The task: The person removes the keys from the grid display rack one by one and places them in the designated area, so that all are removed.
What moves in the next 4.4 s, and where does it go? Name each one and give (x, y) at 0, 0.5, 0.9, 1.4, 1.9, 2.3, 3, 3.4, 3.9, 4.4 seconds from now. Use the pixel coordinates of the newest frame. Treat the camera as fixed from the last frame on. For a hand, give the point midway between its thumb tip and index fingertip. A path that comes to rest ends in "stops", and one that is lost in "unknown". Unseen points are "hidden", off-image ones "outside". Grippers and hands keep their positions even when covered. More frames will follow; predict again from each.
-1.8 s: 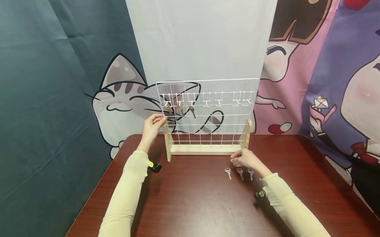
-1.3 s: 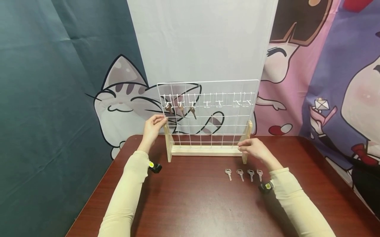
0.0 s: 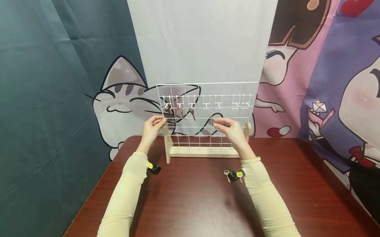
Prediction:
silver key: (192, 113) (192, 113) (192, 113) (192, 114) (194, 115) (197, 115) (201, 123) (204, 127) (207, 137) (212, 144)
right hand: (214, 122) (202, 117) (193, 114) (189, 113) (194, 114) (198, 116) (203, 122) (205, 125) (207, 134) (212, 141)

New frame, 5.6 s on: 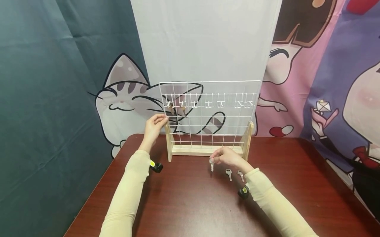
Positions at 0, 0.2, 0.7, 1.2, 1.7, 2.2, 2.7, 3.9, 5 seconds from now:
silver key: (212, 164) (212, 166) (215, 170) (220, 172) (220, 172) (221, 173) stops
right hand: (211, 161) (212, 163) (215, 168) (219, 169) (220, 170) (221, 171) (220, 169) (207, 143) (188, 113)

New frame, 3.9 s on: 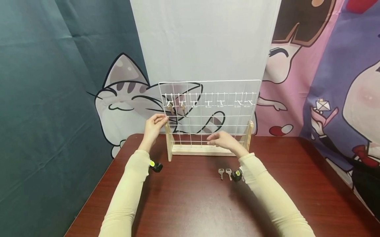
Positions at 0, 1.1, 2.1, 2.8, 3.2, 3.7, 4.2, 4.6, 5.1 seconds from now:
silver key: (182, 110) (182, 110) (182, 110) (182, 112) (188, 114) (192, 116) (194, 120) (195, 122) (197, 126)
right hand: (207, 142) (188, 113) (180, 111) (181, 114) (189, 114) (193, 114) (194, 115) (194, 120) (197, 123)

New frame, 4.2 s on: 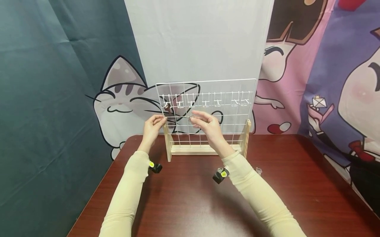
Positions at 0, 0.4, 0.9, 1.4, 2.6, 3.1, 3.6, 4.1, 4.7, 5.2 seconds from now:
silver key: (192, 120) (193, 121) (195, 126) (197, 128) (199, 136) (203, 142) (204, 149) (206, 153) (209, 167) (212, 172)
right hand: (191, 115) (191, 120) (194, 123) (196, 125) (199, 133) (203, 137) (202, 149) (205, 154) (210, 165) (212, 170)

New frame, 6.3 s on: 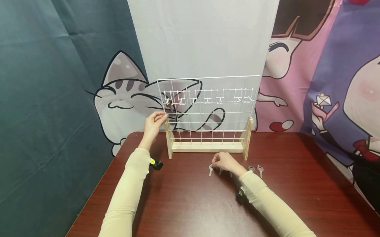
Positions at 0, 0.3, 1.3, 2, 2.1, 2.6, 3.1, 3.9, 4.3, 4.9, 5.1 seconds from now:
silver key: (169, 106) (169, 106) (169, 106) (169, 106) (169, 106) (169, 106) (169, 106) (169, 108) (168, 110) (177, 117) (183, 124)
right hand: (213, 166) (213, 165) (225, 168) (222, 170) (221, 169) (204, 144) (178, 115) (167, 108) (167, 107) (178, 117) (184, 124)

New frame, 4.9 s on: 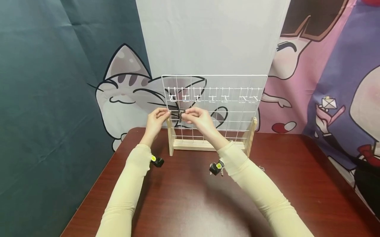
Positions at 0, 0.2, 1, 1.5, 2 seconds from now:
silver key: (180, 115) (187, 122) (197, 158) (200, 164) (200, 165)
right hand: (182, 114) (187, 122) (198, 157) (201, 163) (202, 164)

